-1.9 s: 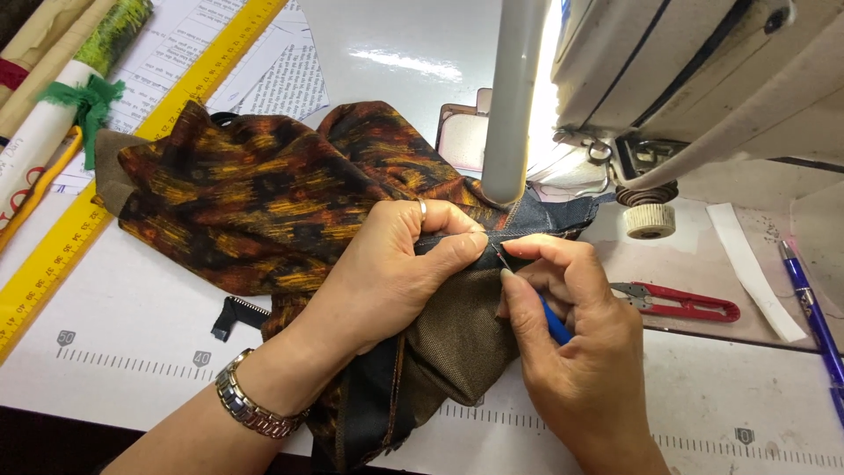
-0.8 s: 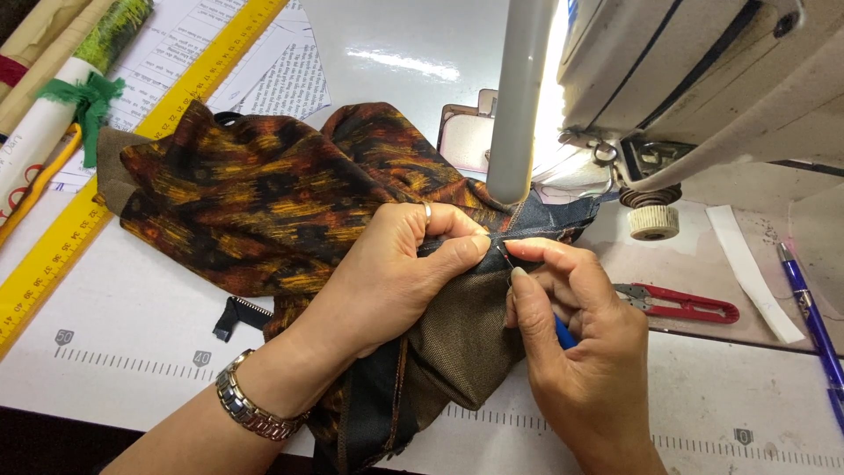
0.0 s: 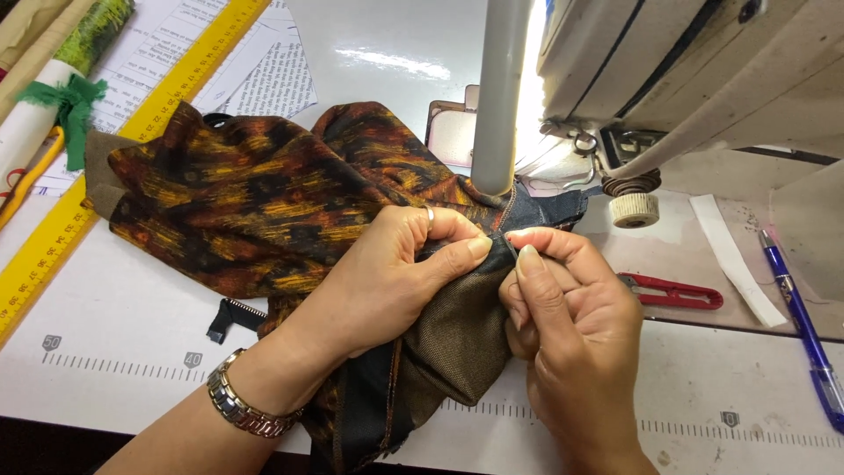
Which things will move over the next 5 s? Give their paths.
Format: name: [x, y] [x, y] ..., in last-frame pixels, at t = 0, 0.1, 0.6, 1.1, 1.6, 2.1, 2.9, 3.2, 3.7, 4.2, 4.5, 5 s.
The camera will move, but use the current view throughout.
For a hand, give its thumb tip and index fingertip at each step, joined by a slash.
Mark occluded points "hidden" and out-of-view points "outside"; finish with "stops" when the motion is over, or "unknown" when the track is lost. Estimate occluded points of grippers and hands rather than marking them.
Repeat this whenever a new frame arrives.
blue-handled seam ripper: [534, 284] [532, 279] [519, 281] [529, 276] [537, 295] [547, 317] [555, 312] [559, 311] [542, 305] stops
left hand: [490, 240]/[480, 277] [486, 240]/[480, 279] [482, 240]/[482, 275] [482, 243]/[477, 278] [472, 231]/[475, 261] [467, 220]/[459, 264] [472, 254]/[472, 244] [471, 245]/[480, 253] [470, 230]/[485, 242] stops
right hand: [524, 256]/[513, 246] [528, 255]/[513, 245] [521, 246]/[500, 244] [541, 243]/[502, 236] [553, 258]/[528, 236] [510, 272]/[494, 246] [517, 264]/[500, 247] [522, 261]/[508, 242] [508, 264]/[495, 230] [501, 264]/[490, 229] stops

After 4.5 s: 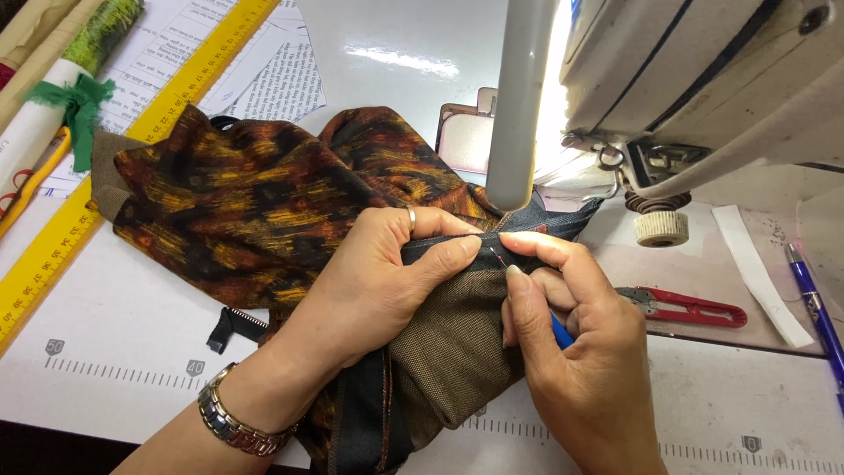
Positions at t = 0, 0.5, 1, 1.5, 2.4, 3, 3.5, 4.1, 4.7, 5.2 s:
blue-handled seam ripper: [551, 322] [551, 322] [537, 318] [534, 321] [516, 258] [539, 294] [560, 328] [562, 327] [549, 321] [558, 317]
left hand: [478, 241]/[496, 257] [477, 241]/[494, 255] [472, 239]/[492, 252] [471, 244]/[484, 272] [488, 249]/[499, 276] [483, 244]/[486, 261] [480, 240]/[485, 268] [481, 241]/[486, 269] [476, 236]/[486, 265] [482, 239]/[494, 266]
right hand: [514, 279]/[502, 246] [511, 281]/[503, 245] [501, 281]/[495, 243] [500, 282]/[492, 245] [525, 256]/[505, 251] [548, 274]/[520, 242] [519, 284]/[506, 253] [520, 284]/[503, 255] [513, 277]/[500, 252] [530, 272]/[503, 247]

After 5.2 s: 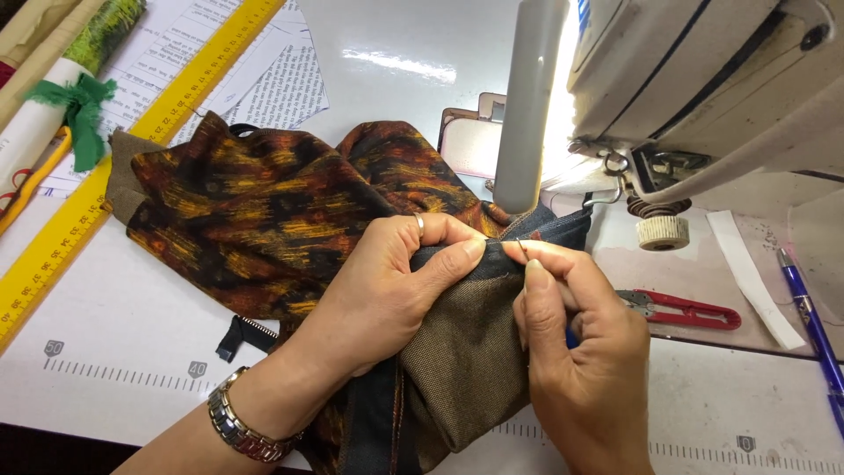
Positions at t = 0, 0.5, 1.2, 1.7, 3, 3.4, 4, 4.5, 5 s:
blue-handled seam ripper: [561, 319] [558, 330] [556, 324] [559, 326] [553, 328] [558, 327] [557, 287] [586, 300] [599, 296]
left hand: [486, 242]/[498, 269] [484, 243]/[487, 267] [484, 244]/[487, 271] [485, 242]/[487, 271] [483, 241]/[490, 271] [487, 243]/[494, 273] [497, 256]/[492, 277] [497, 255]/[487, 282] [485, 278]/[489, 270]
right hand: [533, 275]/[506, 250] [522, 287]/[510, 256] [518, 285]/[502, 261] [520, 284]/[504, 260] [519, 284]/[502, 257] [525, 274]/[502, 257] [514, 263]/[527, 282] [528, 281]/[541, 296] [542, 280]/[542, 283]

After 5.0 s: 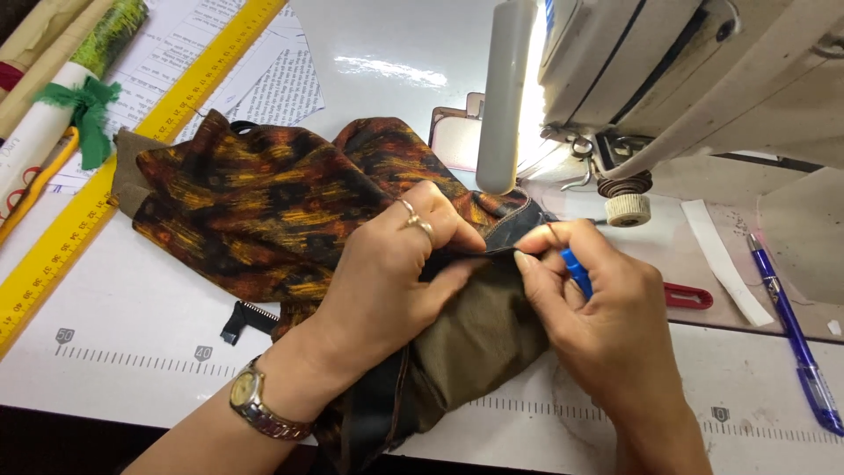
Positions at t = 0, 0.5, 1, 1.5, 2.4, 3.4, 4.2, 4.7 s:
blue-handled seam ripper: [576, 272] [570, 310] [549, 307] [548, 308] [568, 321] [609, 244] [568, 286] [629, 311]
left hand: [471, 259]/[475, 249] [465, 221]/[444, 256] [469, 227]/[451, 260] [465, 230]/[449, 262] [472, 234]/[459, 267] [473, 238]/[462, 272] [484, 253]/[469, 290] [481, 247]/[463, 286]
right hand: [524, 260]/[525, 263] [527, 269]/[505, 231] [509, 275]/[498, 230] [509, 277]/[498, 232] [525, 276]/[506, 239] [607, 244]/[571, 223] [519, 259]/[524, 269] [541, 307]/[558, 246]

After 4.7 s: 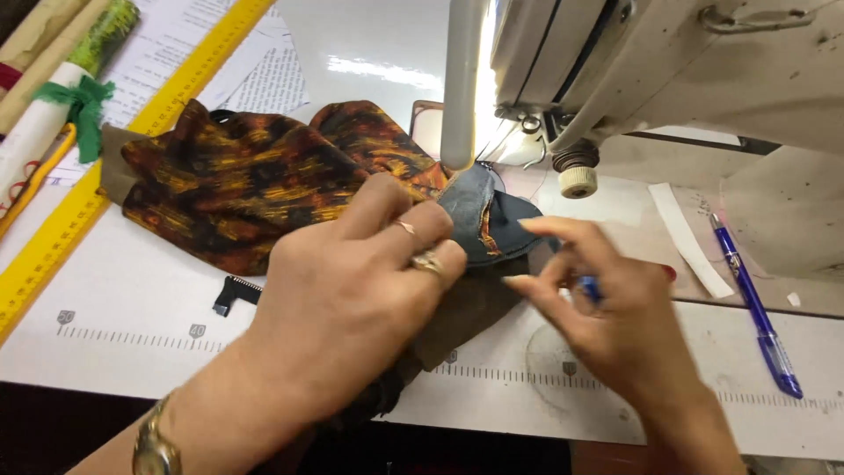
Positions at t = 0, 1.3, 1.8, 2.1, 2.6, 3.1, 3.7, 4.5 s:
blue-handled seam ripper: [589, 288] [525, 279] [521, 278] [519, 276] [520, 288] [538, 279] [541, 247] [518, 275]
left hand: [443, 225]/[428, 263] [460, 211]/[472, 227] [457, 211]/[469, 224] [456, 212]/[469, 224] [456, 211]/[468, 226] [459, 216]/[468, 233] [459, 218]/[464, 234] [444, 196]/[456, 221]
right hand: [510, 287]/[524, 230] [492, 251]/[481, 212] [487, 252]/[480, 210] [486, 247]/[478, 210] [487, 250]/[476, 205] [507, 235]/[487, 204] [504, 225]/[512, 238] [486, 246]/[478, 207]

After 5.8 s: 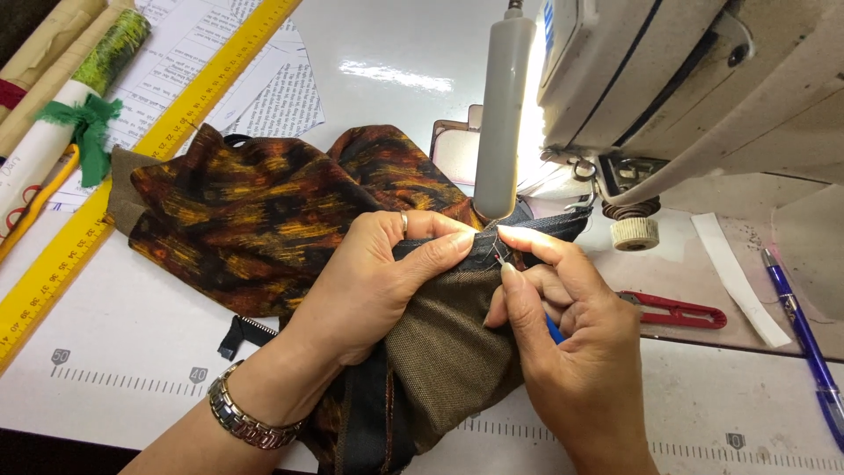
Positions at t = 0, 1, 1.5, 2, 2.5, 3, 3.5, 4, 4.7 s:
blue-handled seam ripper: [547, 321] [512, 275] [512, 277] [511, 275] [515, 281] [516, 281] [512, 274] [516, 260] [574, 317]
left hand: [472, 238]/[482, 261] [473, 237]/[490, 258] [475, 238]/[495, 256] [473, 240]/[493, 259] [477, 240]/[492, 258] [477, 240]/[492, 258] [478, 241]/[492, 257] [488, 256]/[501, 275] [487, 251]/[478, 277]
right hand: [507, 277]/[500, 238] [513, 277]/[498, 239] [509, 278]/[494, 245] [510, 273]/[492, 242] [508, 278]/[492, 246] [510, 281]/[494, 245] [510, 271]/[495, 250] [521, 260]/[500, 264] [530, 283]/[531, 271]

